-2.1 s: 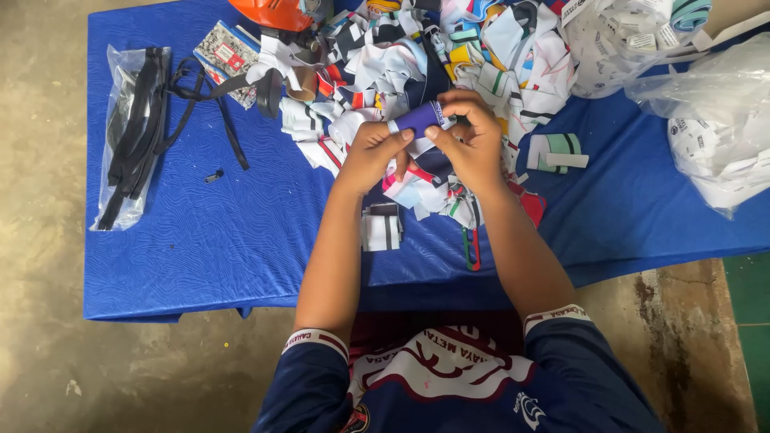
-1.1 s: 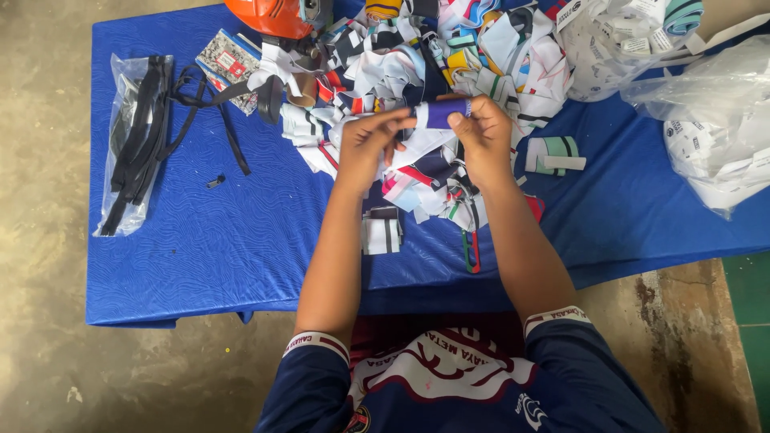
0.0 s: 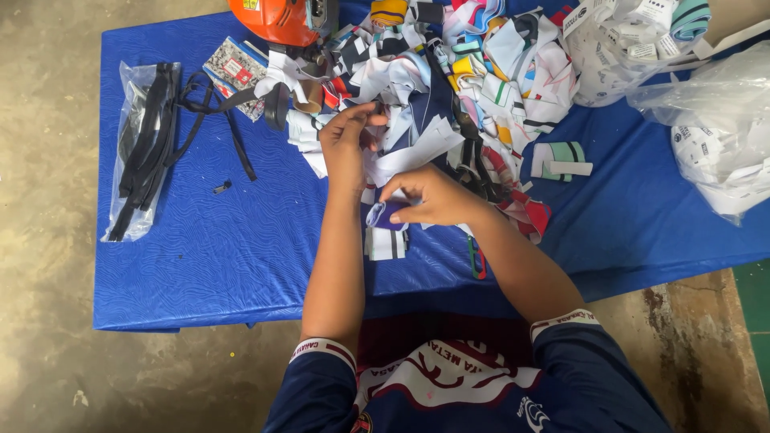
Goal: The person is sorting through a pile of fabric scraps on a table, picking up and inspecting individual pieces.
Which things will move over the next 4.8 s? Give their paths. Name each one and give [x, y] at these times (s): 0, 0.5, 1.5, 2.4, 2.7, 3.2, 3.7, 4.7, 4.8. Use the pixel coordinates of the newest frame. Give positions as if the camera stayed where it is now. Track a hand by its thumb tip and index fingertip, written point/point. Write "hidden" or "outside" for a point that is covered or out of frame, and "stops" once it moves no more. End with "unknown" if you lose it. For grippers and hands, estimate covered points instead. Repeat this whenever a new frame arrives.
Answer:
folded purple fabric strip with white ends: [387, 215] [387, 243] stops
navy fabric strip with light blue reverse: [431, 99] [431, 99] [431, 99] [425, 120] [420, 137] [426, 152] [425, 158] [416, 166] [416, 169]
left hand: [361, 117]/[374, 106] [361, 116]/[374, 107] [378, 122]/[391, 111] [414, 128]/[410, 125] [404, 136]/[409, 137] [421, 159]/[412, 175] [416, 144]/[418, 122] [409, 145]/[415, 127] [407, 146]/[413, 123]
right hand: [388, 219]/[378, 201] [394, 244]/[380, 228] [404, 169]/[403, 176] [403, 169]/[390, 168] [427, 157]/[420, 136] [423, 157]/[423, 137] [432, 183]/[411, 176] [413, 189]/[394, 169] [420, 157]/[415, 132]

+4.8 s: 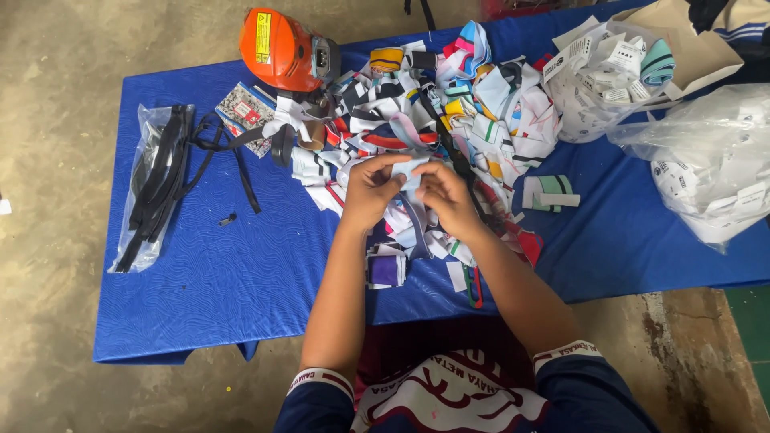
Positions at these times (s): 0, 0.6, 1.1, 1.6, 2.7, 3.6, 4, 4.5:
left hand: [404, 180]/[409, 159] [411, 192]/[414, 144] [413, 178]/[410, 145] [413, 175]/[411, 144] [408, 167]/[397, 141] [410, 184]/[422, 151] [406, 187]/[423, 175] [390, 163]/[392, 152]
right hand: [417, 190]/[411, 167] [426, 181]/[430, 156] [418, 196]/[428, 142] [419, 195]/[428, 142] [415, 197]/[431, 142] [428, 196]/[427, 150] [419, 208]/[417, 148] [427, 236]/[420, 215]

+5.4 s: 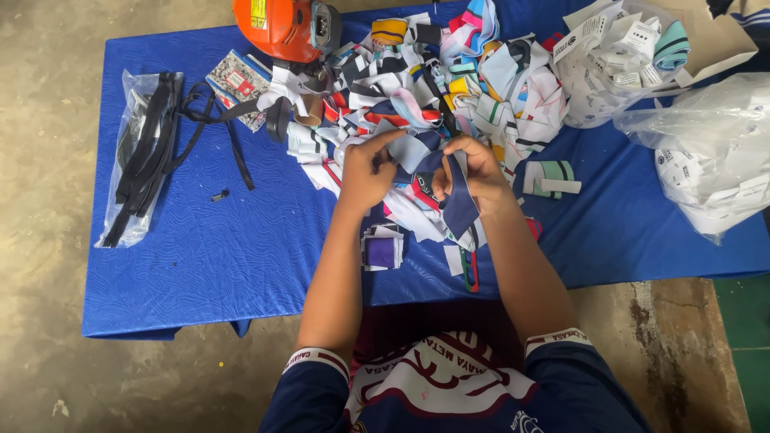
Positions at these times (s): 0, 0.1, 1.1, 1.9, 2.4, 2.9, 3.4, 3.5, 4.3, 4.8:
navy fabric strip with light blue reverse: [442, 168] [436, 163] [435, 191] [427, 159] [399, 170] [407, 168] [415, 177] [420, 172] [436, 171] [431, 171]
left hand: [388, 165]/[406, 137] [387, 155]/[392, 140] [430, 187]/[421, 179] [395, 143]/[386, 150] [371, 149]/[368, 144] [359, 158]/[363, 147] [380, 174]/[390, 146] [393, 186]/[408, 143] [403, 200]/[431, 144] [397, 199]/[423, 149]
right hand: [453, 189]/[446, 153] [446, 184]/[442, 145] [427, 182]/[427, 149] [472, 180]/[446, 147] [425, 191]/[419, 155] [452, 168]/[451, 168] [450, 171]/[441, 157] [445, 179]/[435, 160] [436, 180]/[427, 168] [432, 175]/[429, 181]

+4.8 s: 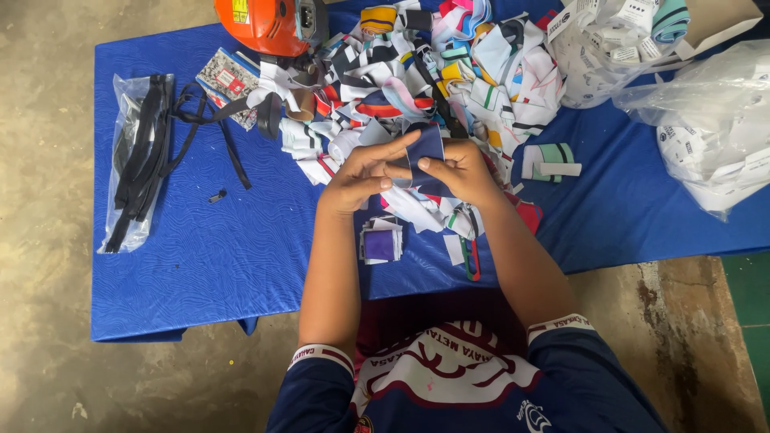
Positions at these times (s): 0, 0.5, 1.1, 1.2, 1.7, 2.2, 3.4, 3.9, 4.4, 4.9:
navy fabric strip with light blue reverse: [426, 159] [421, 140] [404, 145] [405, 145] [416, 151] [424, 159] [404, 140] stops
left hand: [391, 188]/[416, 136] [384, 176]/[392, 112] [338, 124]/[335, 101] [331, 125]/[326, 103] [389, 151]/[407, 123] [415, 164]/[433, 137] [414, 142]/[404, 130] [408, 135]/[398, 122] [415, 135]/[405, 127] [417, 138]/[406, 135]
right hand: [428, 162]/[425, 169] [425, 171]/[423, 178] [451, 184]/[460, 193] [465, 181]/[471, 191] [446, 152]/[438, 153] [431, 160]/[421, 154] [438, 142]/[434, 113] [419, 151]/[423, 142] [424, 147]/[424, 148] [426, 147]/[427, 144]

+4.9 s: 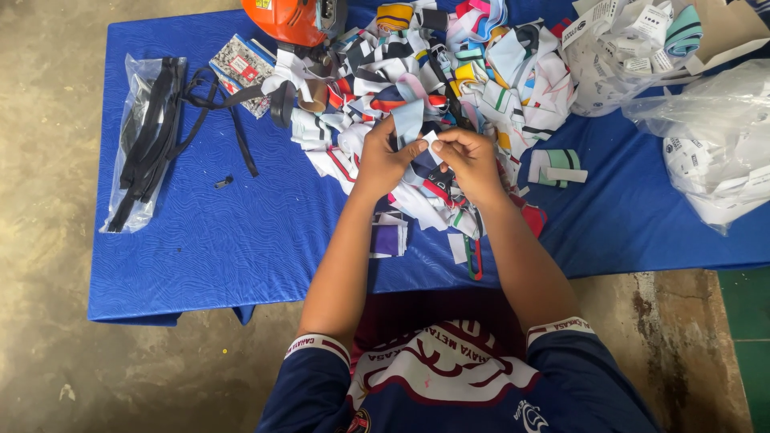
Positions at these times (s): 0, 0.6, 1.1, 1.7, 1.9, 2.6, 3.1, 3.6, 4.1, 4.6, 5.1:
navy fabric strip with light blue reverse: [416, 137] [415, 146] [421, 143] [429, 142] [426, 137] [434, 155] [433, 150] [424, 148] [417, 151] [417, 155] [424, 156]
left hand: [430, 136]/[418, 132] [409, 122]/[420, 136] [432, 150]/[435, 157] [431, 149]/[434, 118] [418, 134]/[423, 108] [407, 123]/[418, 138] [424, 131]/[430, 131] [422, 125]/[423, 116] [405, 121]/[407, 115] [404, 121]/[408, 122] [420, 129]/[427, 131]
right hand: [437, 146]/[437, 143] [438, 148]/[441, 142] [436, 144]/[440, 142] [443, 148]/[445, 148] [439, 150]/[441, 148] [448, 145]/[451, 146] [439, 146]/[443, 144] [430, 151]/[433, 146] [423, 154]/[424, 152] [438, 142]/[438, 140] [441, 139]/[439, 136]

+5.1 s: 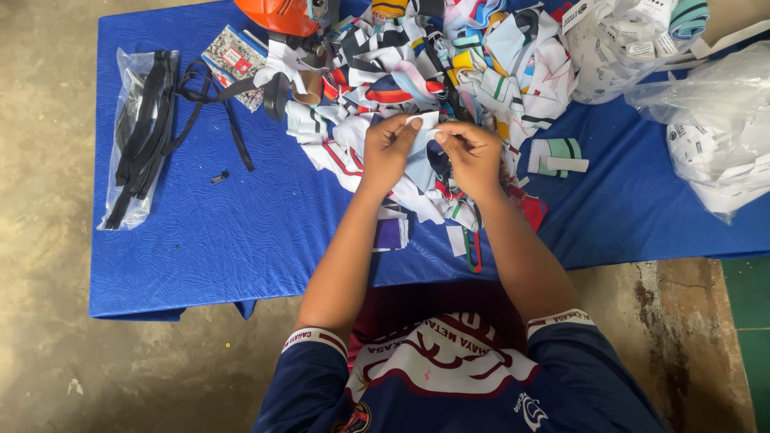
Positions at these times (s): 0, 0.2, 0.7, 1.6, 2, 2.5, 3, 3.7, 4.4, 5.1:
navy fabric strip with light blue reverse: [421, 148] [420, 147] [423, 150] [430, 158] [434, 158] [437, 156] [438, 153] [418, 140] [414, 141] [395, 141]
left hand: [416, 120]/[424, 122] [411, 116]/[425, 121] [419, 117]/[429, 118] [430, 125]/[442, 117] [448, 147]/[451, 121] [440, 136]/[448, 121] [437, 128]/[445, 120] [404, 111]/[414, 105] [396, 108]/[405, 101] [351, 97]/[365, 92]
right hand: [437, 131]/[436, 127] [442, 130]/[437, 126] [437, 129]/[434, 126] [440, 129]/[436, 120] [446, 126]/[442, 119] [445, 126]/[448, 120] [444, 128]/[449, 122] [425, 148]/[436, 115] [416, 172]/[433, 111] [410, 185]/[405, 133]

